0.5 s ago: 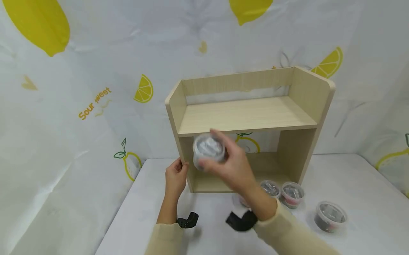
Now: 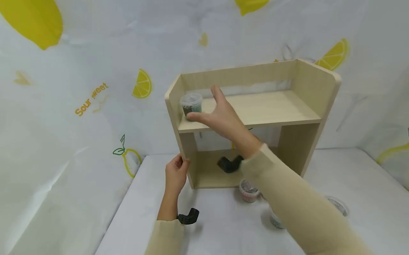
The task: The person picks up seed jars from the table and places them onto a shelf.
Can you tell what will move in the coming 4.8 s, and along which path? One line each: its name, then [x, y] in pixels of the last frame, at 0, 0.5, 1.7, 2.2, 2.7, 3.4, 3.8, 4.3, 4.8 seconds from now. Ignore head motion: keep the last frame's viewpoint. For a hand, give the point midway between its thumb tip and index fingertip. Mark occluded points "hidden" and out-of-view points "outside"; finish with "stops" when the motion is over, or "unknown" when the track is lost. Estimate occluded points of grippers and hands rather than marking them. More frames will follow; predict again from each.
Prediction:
red and black label seed jar: [335, 210] [335, 210] [333, 213] [327, 192] [260, 110] [241, 102] stops

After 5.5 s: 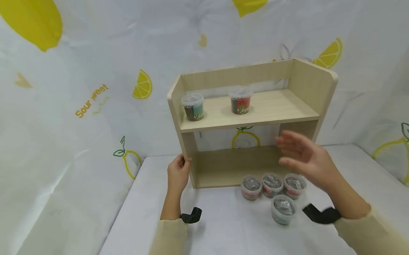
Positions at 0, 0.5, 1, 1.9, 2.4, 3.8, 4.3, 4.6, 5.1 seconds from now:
teal label seed jar: [283, 210] [283, 210] [283, 209] [284, 210] [292, 191] [291, 96] stops
right hand: [287, 146] [290, 206] [287, 207] [289, 209] [295, 187] [297, 90] [311, 104] [282, 149] [253, 183]

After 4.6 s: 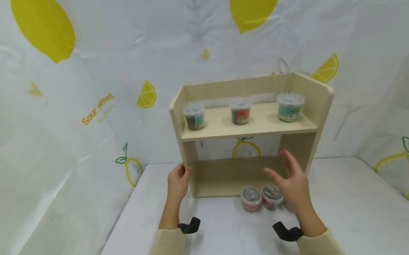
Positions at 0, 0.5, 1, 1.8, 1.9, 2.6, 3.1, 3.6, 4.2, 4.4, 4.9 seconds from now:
small pink label seed jar: [251, 198] [251, 197] [250, 197] [244, 192] [231, 183] [203, 177] stops
right hand: [281, 159] [253, 193] [252, 194] [244, 188] [232, 183] [205, 175] [205, 174] [207, 174] [269, 186] [275, 193] [274, 196]

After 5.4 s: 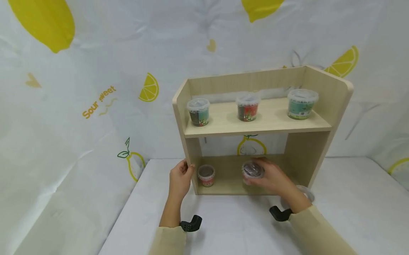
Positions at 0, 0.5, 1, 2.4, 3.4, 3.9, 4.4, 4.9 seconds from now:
small red label jar of dark seeds: [253, 174] [244, 174] stops
right hand: [254, 173] [247, 171] [248, 171] [248, 172] [275, 171] [301, 193] [303, 194] [302, 191]

